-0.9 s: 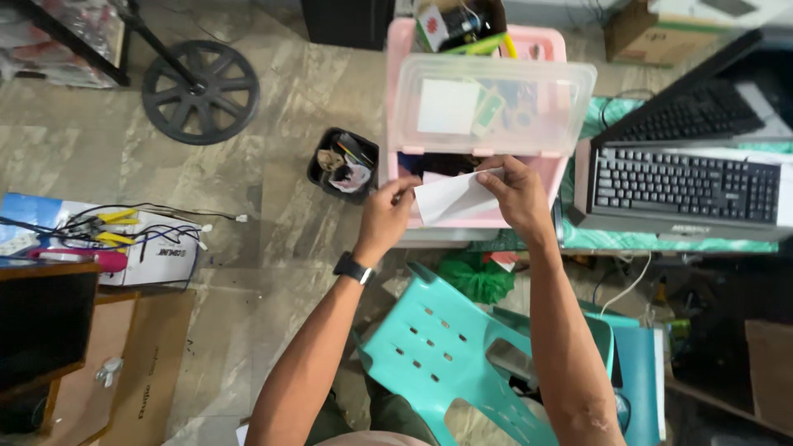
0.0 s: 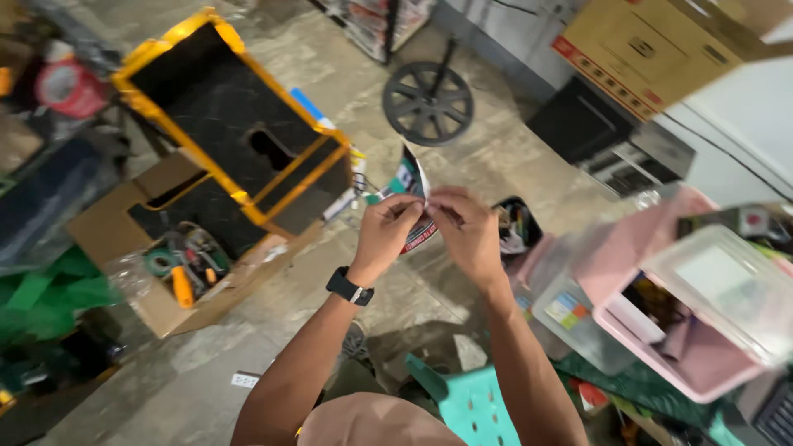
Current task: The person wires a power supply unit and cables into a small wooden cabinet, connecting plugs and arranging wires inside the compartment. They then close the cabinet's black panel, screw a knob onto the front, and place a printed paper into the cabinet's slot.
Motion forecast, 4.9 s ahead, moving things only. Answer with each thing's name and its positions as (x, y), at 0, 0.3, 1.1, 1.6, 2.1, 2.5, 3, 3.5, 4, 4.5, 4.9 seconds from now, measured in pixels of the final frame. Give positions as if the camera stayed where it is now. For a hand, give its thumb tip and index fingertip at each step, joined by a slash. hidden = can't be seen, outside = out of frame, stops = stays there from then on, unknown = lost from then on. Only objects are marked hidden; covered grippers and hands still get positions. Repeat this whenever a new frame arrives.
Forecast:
teal printed sticker sheet: (410, 196) (307, 181) (205, 158) (232, 112) (215, 132) (202, 132) (193, 122) (201, 108) (233, 114) (263, 109) (275, 62)
white backing paper: hidden hidden hidden hidden hidden hidden hidden hidden (250, 168) (266, 131) (222, 121)
left hand: (421, 207)/(428, 202) (331, 210)/(338, 193) (248, 186)/(241, 161) (277, 119)/(264, 113) (215, 141)/(222, 143) (176, 144)/(180, 146) (226, 123)/(213, 112) (239, 121)/(237, 108) (137, 111)/(134, 92) (212, 117)/(218, 108) (182, 151)/(183, 148)
right hand: (432, 208)/(433, 198) (341, 198)/(340, 187) (274, 153)/(267, 154) (284, 112)/(279, 115) (275, 101)/(270, 108) (280, 117)/(279, 118) (242, 103)/(236, 105) (248, 103)/(249, 109) (239, 96)/(237, 102) (260, 89)/(258, 94) (294, 40)/(297, 41)

